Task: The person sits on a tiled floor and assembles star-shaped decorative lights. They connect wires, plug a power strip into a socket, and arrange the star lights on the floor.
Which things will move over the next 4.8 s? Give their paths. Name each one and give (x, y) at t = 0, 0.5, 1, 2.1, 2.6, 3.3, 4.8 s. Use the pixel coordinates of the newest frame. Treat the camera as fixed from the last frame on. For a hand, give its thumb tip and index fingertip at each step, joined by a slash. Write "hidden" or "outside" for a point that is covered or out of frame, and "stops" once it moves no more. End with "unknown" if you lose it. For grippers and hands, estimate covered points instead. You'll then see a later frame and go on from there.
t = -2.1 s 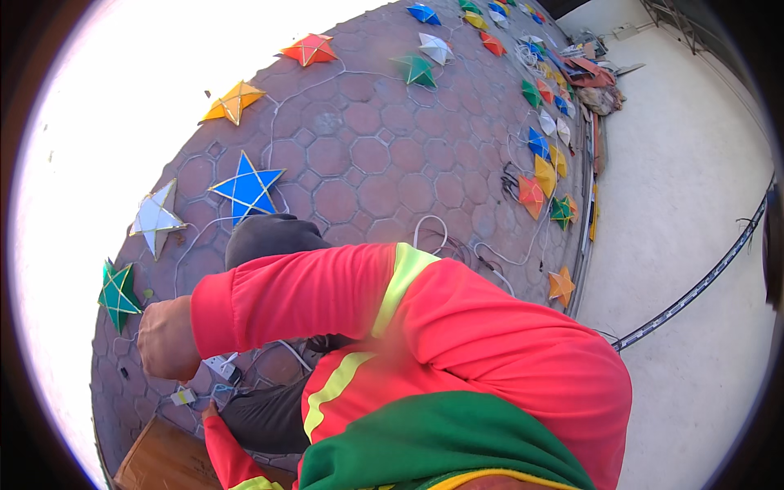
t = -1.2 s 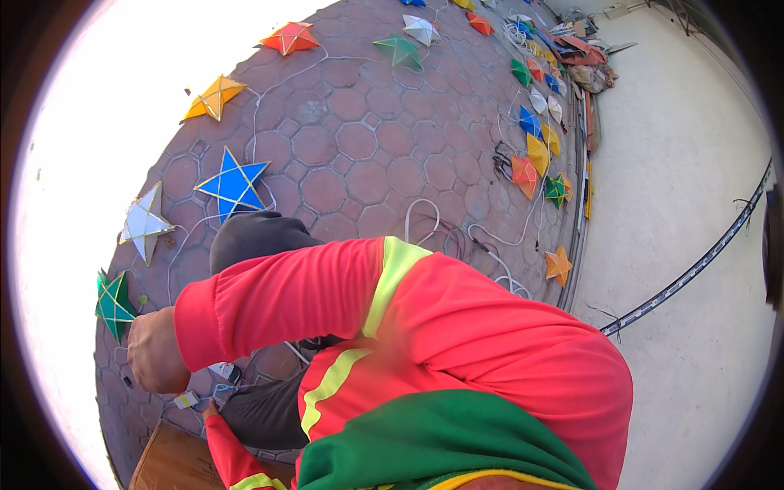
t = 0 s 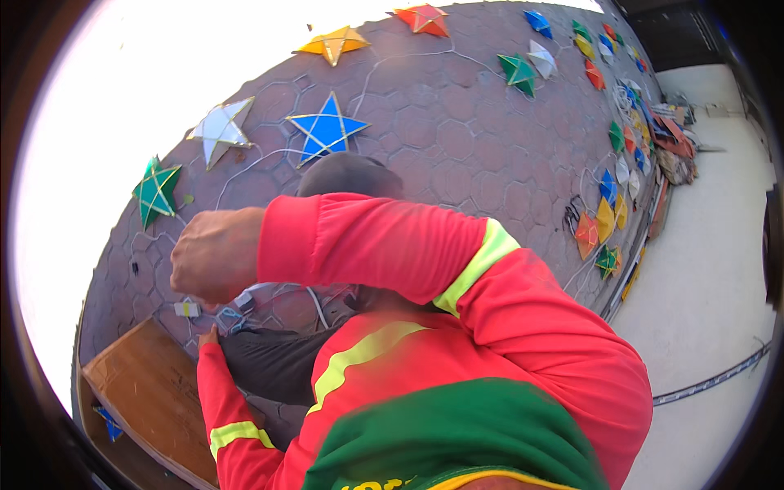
white power cord with plug: (318, 306) (318, 306) (309, 286) (302, 290) stops
left hand: (219, 323)/(214, 336) (217, 342)/(218, 346) (239, 365)/(233, 364) (248, 371)/(243, 372) (248, 374)/(242, 375) (250, 374)/(245, 374) (295, 389)/(287, 389)
right hand: (212, 299)/(206, 282) (240, 286)/(229, 282) (249, 277)/(243, 274) (239, 282)/(240, 283) (239, 284)/(239, 281) (241, 278)/(237, 278) (159, 170)/(169, 162)

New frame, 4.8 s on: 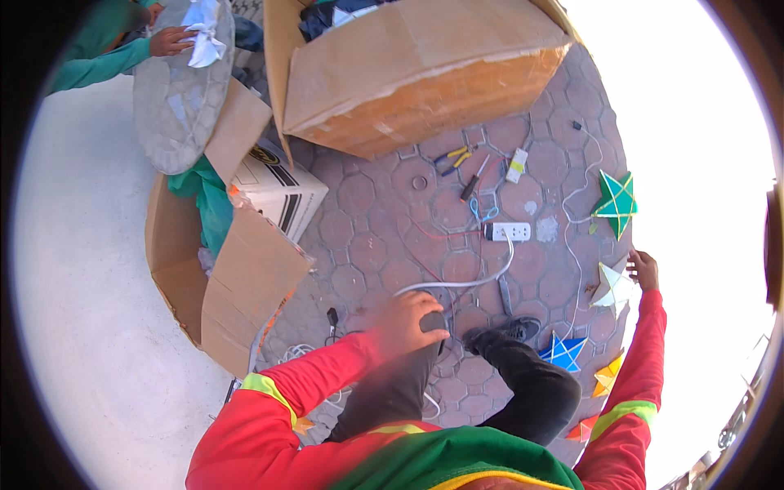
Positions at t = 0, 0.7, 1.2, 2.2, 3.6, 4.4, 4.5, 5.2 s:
left hand: (444, 334)/(439, 310) (396, 422)/(399, 400) outside/(439, 487) outside outside outside outside outside
right hand: (632, 250)/(629, 253) (508, 439)/(532, 423) (635, 373)/(633, 361) (536, 437)/(543, 418) (334, 483)/(337, 478) outside/(353, 484) outside outside

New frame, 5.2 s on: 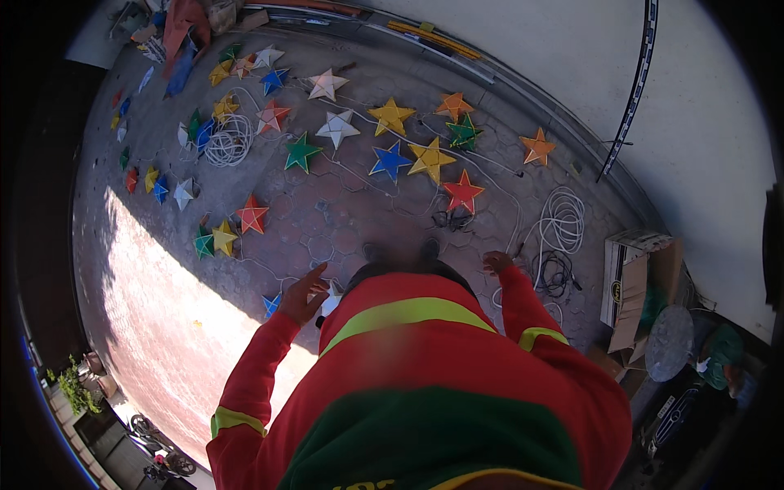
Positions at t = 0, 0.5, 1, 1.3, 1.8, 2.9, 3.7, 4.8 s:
pale white star lantern: (326, 85) (326, 85) (326, 85) (326, 85) (326, 85) (326, 85) (326, 85) (326, 66)
left hand: (326, 296)/(323, 263) (354, 353)/(345, 319) (374, 371)/(365, 334) (337, 359)/(331, 327) (249, 331)/(248, 303) (161, 200)/(174, 172) (300, 105)/(298, 102) (329, 77)/(329, 77)
right hand: (484, 256)/(482, 255) (469, 245)/(467, 240) (471, 253)/(468, 252) (470, 237)/(465, 241) (366, 232)/(367, 224) (335, 163)/(339, 167) (271, 162)/(276, 161) (277, 139)/(282, 138)

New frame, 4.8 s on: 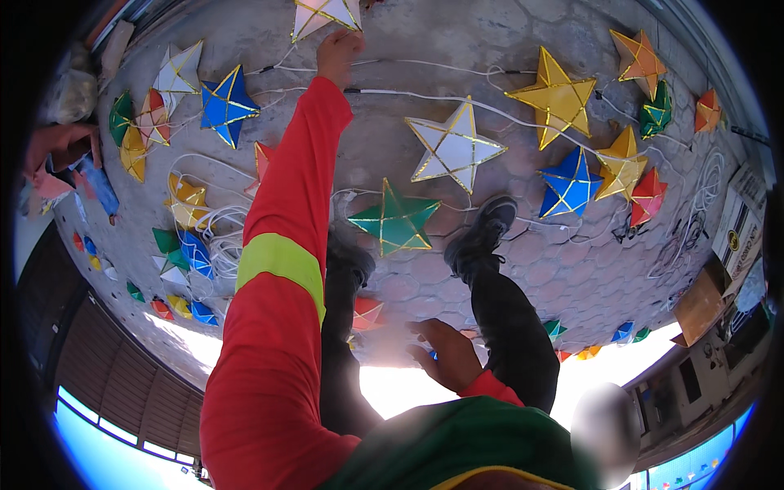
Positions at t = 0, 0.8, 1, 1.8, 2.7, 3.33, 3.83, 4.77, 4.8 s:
pale white star lantern: (326, 10) outside stops
left hand: (357, 33)/(353, 31) (355, 384)/(328, 358) (364, 378)/(335, 353) (368, 366)/(345, 346) (366, 365)/(347, 346) (365, 366)/(345, 348) (358, 370)/(336, 349) stops
right hand: (411, 350)/(411, 327) (479, 401)/(505, 366) (472, 400)/(509, 359) (477, 379)/(509, 340) (477, 373)/(509, 338) (476, 375)/(510, 340) (471, 380)/(504, 348) (467, 390)/(499, 360) (468, 390)/(498, 360)

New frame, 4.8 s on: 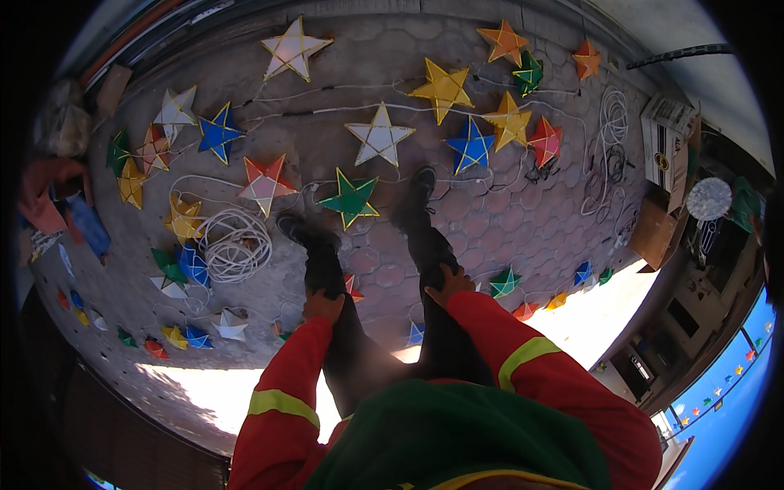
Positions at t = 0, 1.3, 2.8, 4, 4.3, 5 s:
yellow star lantern: (442, 89) (442, 89) (447, 86) (405, 33) (394, 42) (394, 29)
left hand: (343, 296)/(322, 289) (334, 284)/(320, 274) (451, 111)/(436, 80) (416, 33)/(386, 11) (390, 32)/(386, 26) (407, 21)/(368, 9)
right hand: (429, 290)/(445, 264) (426, 279)/(443, 253) (522, 214)/(521, 203) (535, 213)/(540, 198) stops

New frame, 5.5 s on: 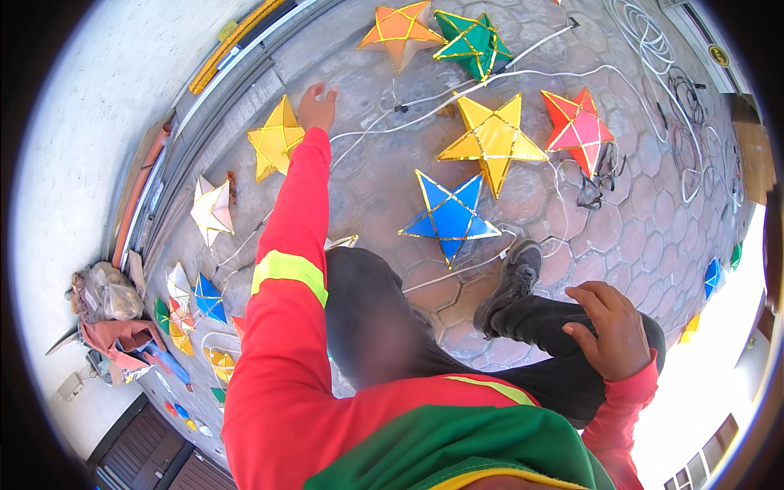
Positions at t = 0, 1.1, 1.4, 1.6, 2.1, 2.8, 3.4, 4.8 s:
orange star lantern: (401, 31) (364, 30) (329, 46) (315, 53) (312, 49) (336, 63) stops
green star lantern: (473, 43) (473, 43) (473, 43) (473, 43) (473, 43) (473, 43) (467, 39) (411, 22)
left hand: (335, 89)/(318, 83) (355, 62)/(339, 51) (336, 81)/(331, 68) (330, 89)/(326, 76) (324, 72)/(305, 75) (419, 107)/(420, 103) (454, 79)/(446, 79) (381, 69)/(377, 65)
right hand: (571, 328)/(577, 292) (583, 342)/(593, 308) (579, 347)/(590, 310) (577, 348)/(588, 310) (577, 352)/(589, 314) stops

